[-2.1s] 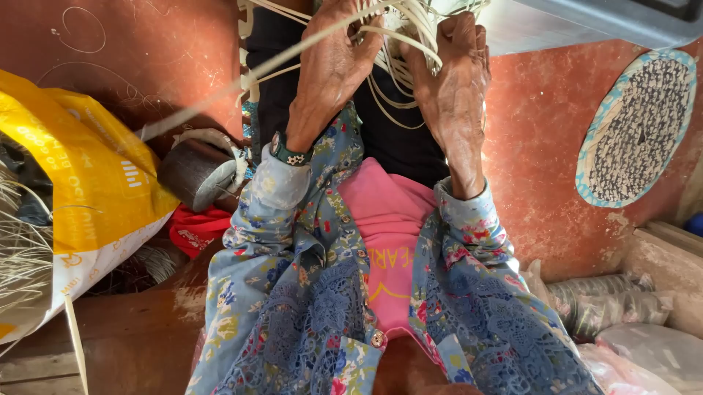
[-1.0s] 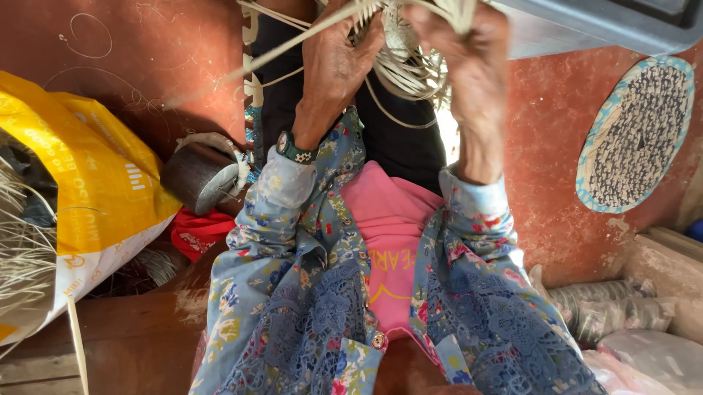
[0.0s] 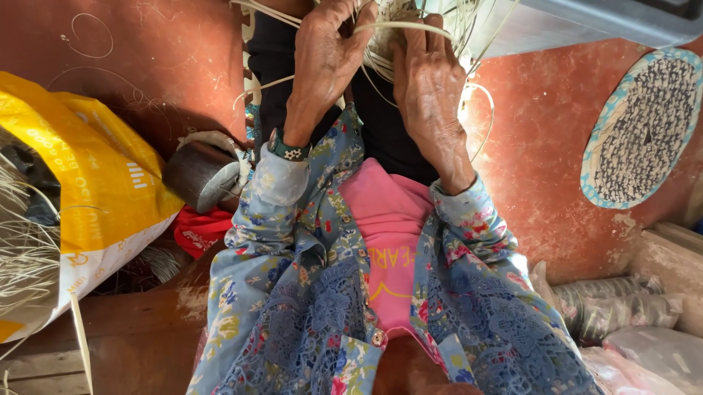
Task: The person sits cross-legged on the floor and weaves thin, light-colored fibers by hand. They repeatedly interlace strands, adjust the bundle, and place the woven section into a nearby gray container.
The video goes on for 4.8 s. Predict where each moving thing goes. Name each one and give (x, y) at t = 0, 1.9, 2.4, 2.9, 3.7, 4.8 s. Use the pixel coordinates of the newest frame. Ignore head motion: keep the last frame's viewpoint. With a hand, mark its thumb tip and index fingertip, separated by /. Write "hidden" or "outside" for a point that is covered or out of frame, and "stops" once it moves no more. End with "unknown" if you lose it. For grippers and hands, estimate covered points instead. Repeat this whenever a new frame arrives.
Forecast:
pale woven fiber piece with loose strands: (398, 33) (397, 28) (392, 32) (387, 28) (388, 31) (374, 34)
left hand: (374, 19)/outside outside (359, 36)/(334, 20) (377, 23)/(370, 5) (369, 9)/outside (322, 50)/(308, 55)
right hand: (397, 41)/(408, 20) (396, 78)/(394, 35) (391, 54)/(399, 12) (391, 38)/outside (393, 20)/(384, 13) (377, 25)/(365, 10)

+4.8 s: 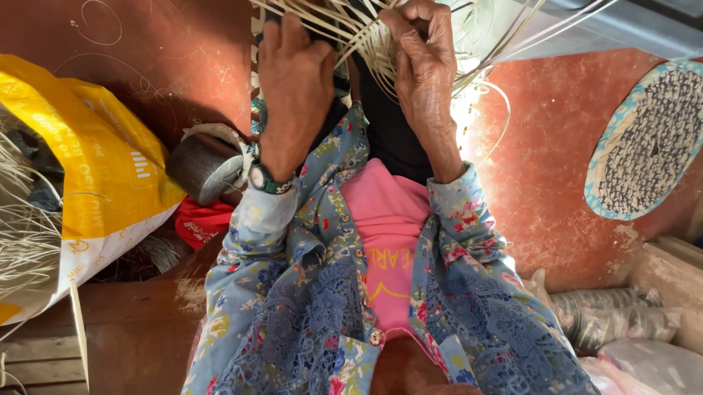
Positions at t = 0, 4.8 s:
pale woven fiber piece with loose strands: (390, 35) (403, 41)
left hand: (335, 49)/(321, 53) (361, 16)/(352, 33)
right hand: (394, 26)/(383, 11) (400, 18)/(392, 27)

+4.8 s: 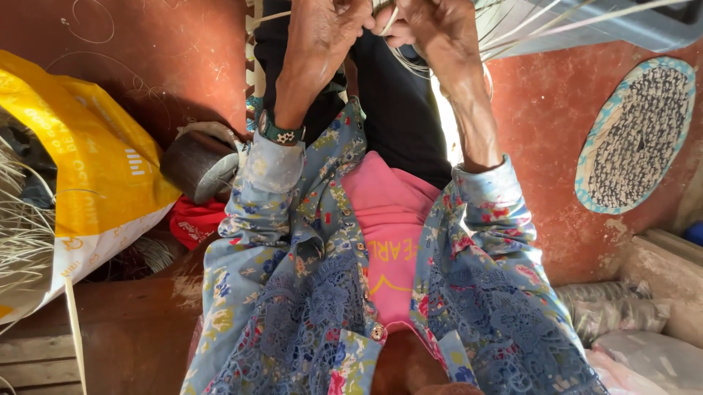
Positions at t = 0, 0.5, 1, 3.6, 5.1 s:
pale woven fiber piece with loose strands: (404, 20) (402, 16) (392, 13) (381, 24) (394, 33)
left hand: outside/(354, 11) outside outside/(345, 9) outside/(332, 2) (363, 15)/outside
right hand: outside/(392, 6) (394, 18)/(405, 30) (384, 11)/(397, 21) (349, 20)/(358, 38) unknown

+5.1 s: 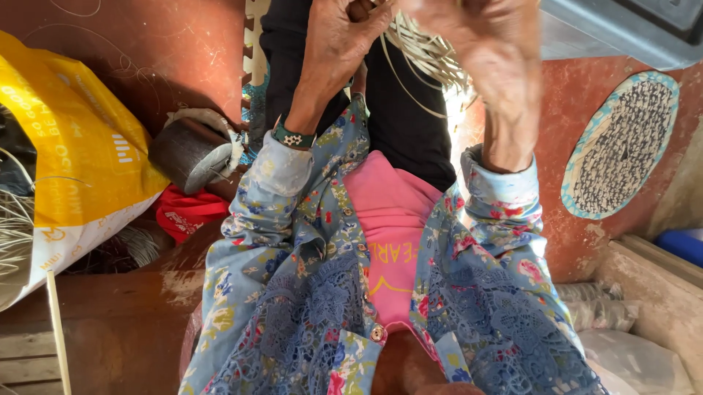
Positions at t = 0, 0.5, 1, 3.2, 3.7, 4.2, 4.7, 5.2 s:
left hand: (386, 9)/outside (395, 5)/outside (380, 5)/outside (398, 3)/outside (397, 9)/(387, 7) (391, 10)/outside (404, 5)/outside (404, 14)/outside

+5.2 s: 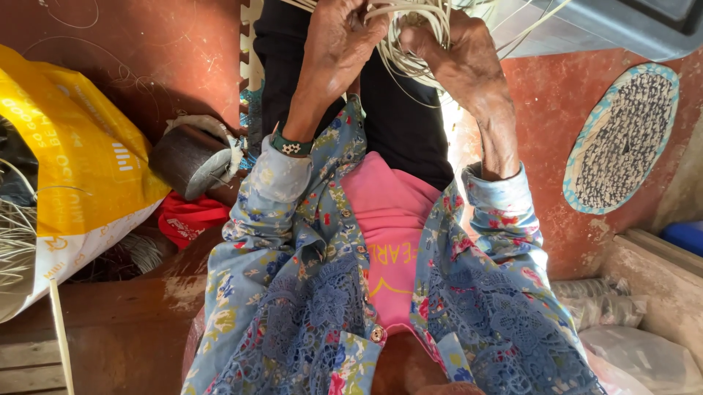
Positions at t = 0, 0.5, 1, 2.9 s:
left hand: (388, 19)/outside (393, 17)/(397, 11) (389, 24)/(393, 16) (384, 11)/(384, 7)
right hand: (401, 28)/(400, 37) (414, 24)/(410, 39) (402, 43)/(397, 26) (407, 35)/(404, 41)

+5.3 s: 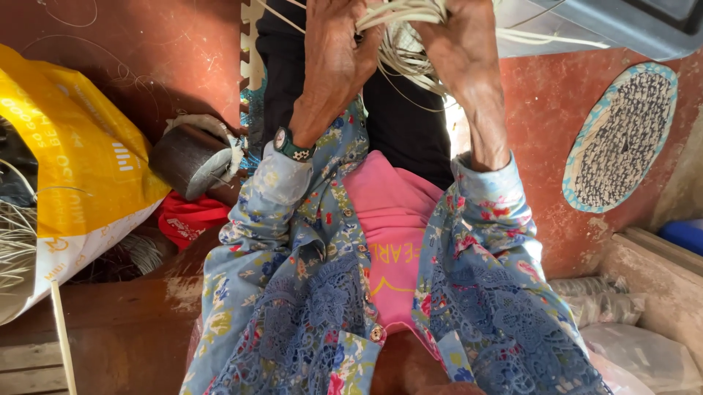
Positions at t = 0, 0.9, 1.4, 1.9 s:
left hand: (385, 17)/(386, 3) (391, 24)/(395, 11) (394, 31)/(393, 13) (392, 18)/(404, 18)

